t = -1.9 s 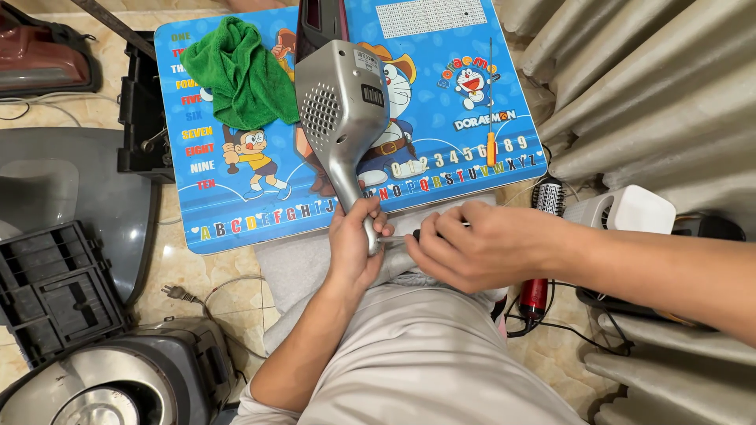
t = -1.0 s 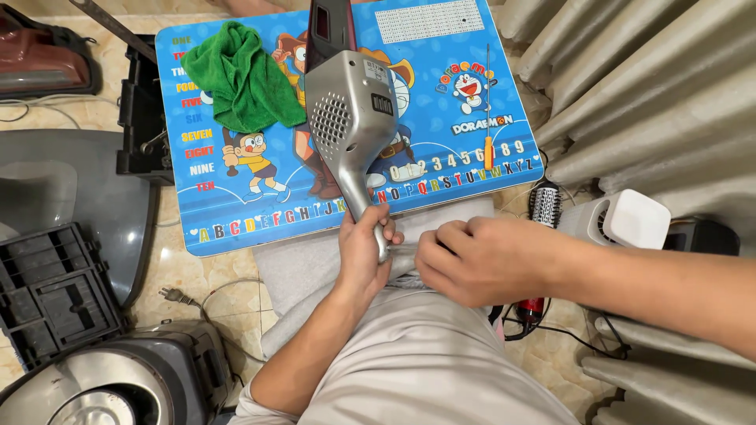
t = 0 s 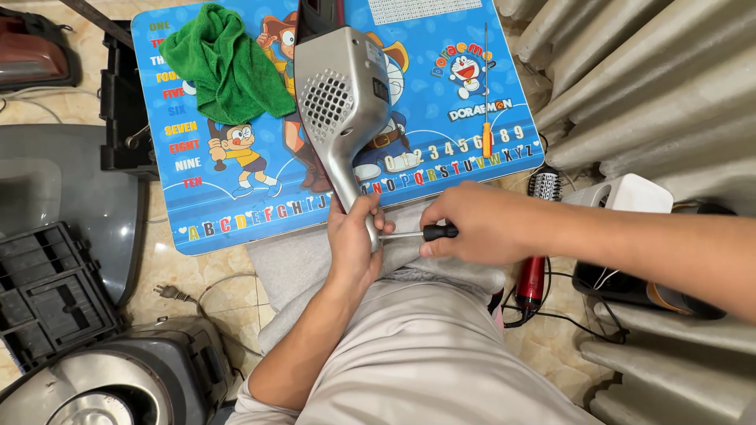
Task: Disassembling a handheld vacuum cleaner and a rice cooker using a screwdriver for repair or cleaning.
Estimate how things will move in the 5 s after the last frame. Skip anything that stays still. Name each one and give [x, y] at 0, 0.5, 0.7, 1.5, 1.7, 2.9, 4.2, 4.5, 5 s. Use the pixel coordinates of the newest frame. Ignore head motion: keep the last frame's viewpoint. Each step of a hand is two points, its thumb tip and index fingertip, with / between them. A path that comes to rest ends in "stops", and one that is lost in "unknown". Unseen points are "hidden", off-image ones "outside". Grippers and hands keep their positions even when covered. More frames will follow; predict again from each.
silver and maroon handheld vacuum body: [339, 90] [329, 93] [331, 92] [331, 95] [331, 96] [329, 96] [347, 111] [383, 134] [378, 145]
black-handled screwdriver: [428, 233] [407, 234] [421, 234] [413, 238] [415, 237] [473, 243] [463, 148] [460, 148] [457, 151]
left hand: [377, 195]/[359, 191] [373, 194]/[360, 187] [378, 196]/[363, 191] [377, 196]/[363, 195] [377, 197]/[362, 197] [376, 200]/[363, 186] [351, 258]/[348, 237] [363, 269]/[358, 247] [365, 271]/[358, 248]
right hand: [422, 245]/[429, 244] [436, 235]/[436, 219] [430, 242]/[442, 230] [429, 260]/[430, 242] [428, 260]/[428, 239] [537, 263]/[482, 236] [446, 161]/[456, 178] [445, 162]/[453, 180] [452, 161]/[447, 176]

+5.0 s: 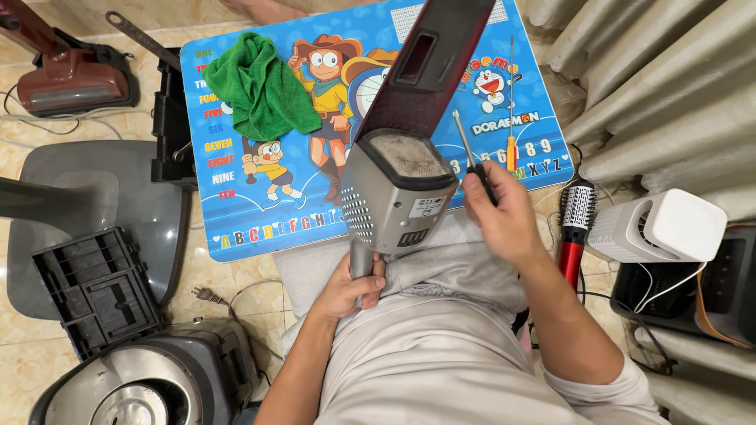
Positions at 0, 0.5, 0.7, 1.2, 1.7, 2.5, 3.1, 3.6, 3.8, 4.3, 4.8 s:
silver and maroon handheld vacuum body: [399, 159] [399, 159] [400, 160] [406, 161] [407, 164] [373, 156] [355, 146] [375, 144] [378, 142] [378, 134] [370, 138]
black-handled screwdriver: [475, 168] [453, 120] [437, 120] [430, 121] [423, 124] [464, 137] [459, 146] stops
clear plastic dust cup: hidden hidden hidden hidden hidden hidden hidden [556, 80] [555, 83] [565, 107] [600, 54]
right hand: [470, 178]/[464, 192] [467, 126]/[477, 106] [457, 125]/[450, 100] [491, 96]/[452, 106] [472, 103]/[442, 107] [458, 151]/[468, 137] [585, 48]/[580, 58] [559, 110]/[566, 104] [569, 107]/[576, 89] [537, 116]/[568, 121] [609, 70]/[620, 70]

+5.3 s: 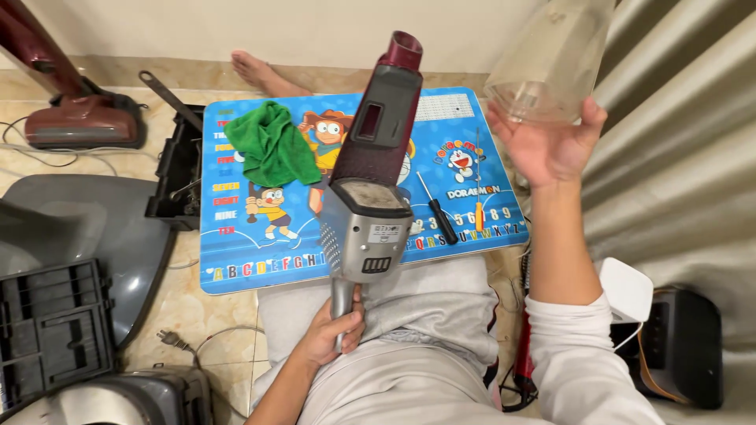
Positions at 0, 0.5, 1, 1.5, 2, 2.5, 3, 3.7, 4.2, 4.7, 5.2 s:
silver and maroon handheld vacuum body: [367, 195] [373, 195] [375, 196] [376, 198] [369, 225] [371, 228] [370, 232] [380, 233] stops
clear plastic dust cup: [549, 61] [547, 55] [517, 119] [499, 98] [412, 129] [401, 143] [399, 149] [421, 161] [423, 165] [418, 163] [425, 165]
right hand: [588, 102]/[531, 67] [598, 81]/[503, 65] [586, 113]/[505, 96] [573, 75]/[509, 53] [452, 104]/[451, 68] [434, 120]/[446, 91] [438, 126]/[452, 90] [417, 138]/[465, 91] [428, 144]/[480, 96] [417, 143]/[466, 101] [434, 147]/[484, 116]

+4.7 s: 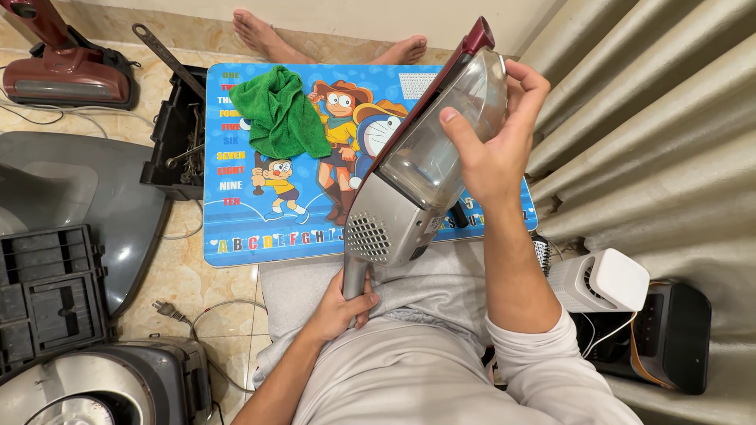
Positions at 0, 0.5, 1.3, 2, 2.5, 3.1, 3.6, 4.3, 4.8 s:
silver and maroon handheld vacuum body: [389, 210] [389, 212] [388, 214] [384, 216] [381, 219] [401, 211] [411, 203] [421, 210] [391, 206]
clear plastic dust cup: [446, 133] [453, 137] [446, 137] [442, 138] [441, 139] [470, 165] [498, 180] [505, 203] [473, 211]
left hand: [378, 298]/[365, 284] [377, 297]/[363, 285] [377, 298]/[363, 287] [376, 297]/[362, 289] [374, 297]/[361, 288] [372, 288]/[363, 278] [371, 287]/[367, 266] [367, 287]/[364, 271] [359, 294]/[349, 298]
right hand: [449, 112]/[505, 69] [465, 118]/[521, 87] [450, 116]/[505, 83] [447, 116]/[503, 83] [440, 120]/[496, 89] [483, 146]/[534, 111] [510, 178]/[566, 131] [512, 212]/[572, 159] [458, 228]/[541, 174]

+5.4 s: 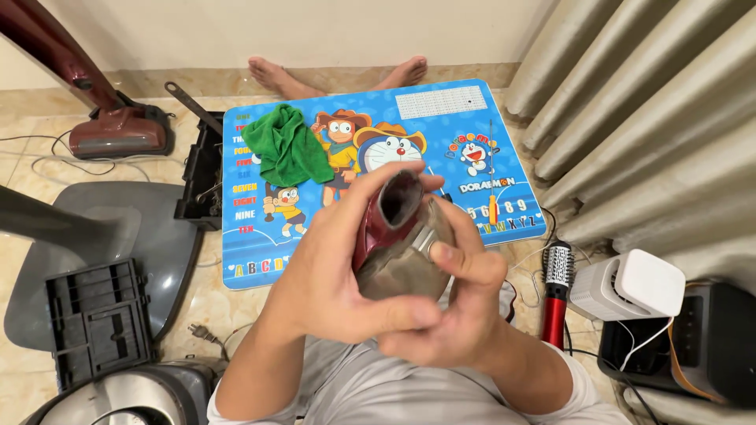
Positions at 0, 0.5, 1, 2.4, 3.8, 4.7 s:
silver and maroon handheld vacuum body: [380, 230] [384, 242] [374, 239] [362, 296] [349, 300] [393, 238]
clear plastic dust cup: [408, 266] [408, 275] [397, 269] [409, 222] [395, 223] [409, 272]
left hand: [433, 325]/[415, 166] [430, 297]/[415, 191] [418, 282]/[394, 186] [437, 177]/[412, 137] [405, 175]/[397, 135] [432, 269]/[411, 188]
right hand: [378, 332]/[441, 255] [382, 322]/[437, 271] [378, 315]/[425, 261] [384, 240]/[439, 188] [369, 239]/[419, 176] [381, 321]/[437, 255]

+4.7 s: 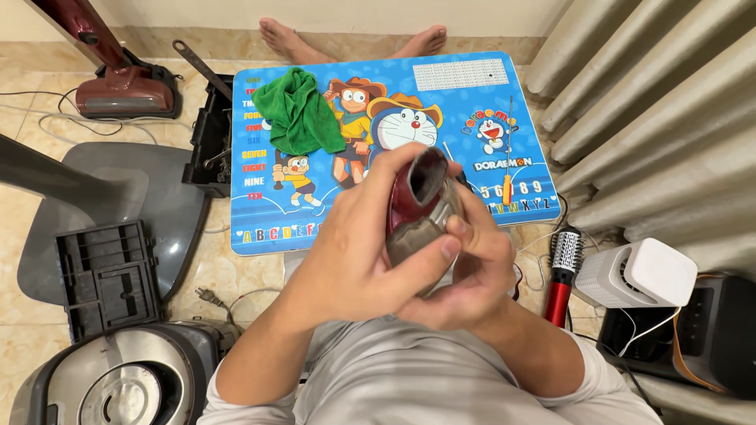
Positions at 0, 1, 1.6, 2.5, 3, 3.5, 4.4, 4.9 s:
silver and maroon handheld vacuum body: [411, 207] [418, 221] [467, 227] [363, 273] [358, 261] [358, 236] [347, 209] [376, 197]
clear plastic dust cup: [425, 242] [429, 258] [469, 267] [410, 208] [403, 183] [453, 149] [509, 144] [502, 150]
left hand: [452, 239]/[434, 154] [456, 259]/[446, 172] [492, 271]/[486, 177] [448, 146]/[432, 95] [431, 112]/[406, 97] [373, 91]/[388, 104] [313, 122]/[355, 105] [434, 212]/[400, 113]
right hand: [391, 291]/[456, 226] [478, 239]/[468, 227] [664, 125]/[554, 85] [468, 89]/[418, 98] [397, 183]/[444, 98] [478, 151]/[549, 79] [562, 104]/[528, 103] [569, 116]/[493, 74]

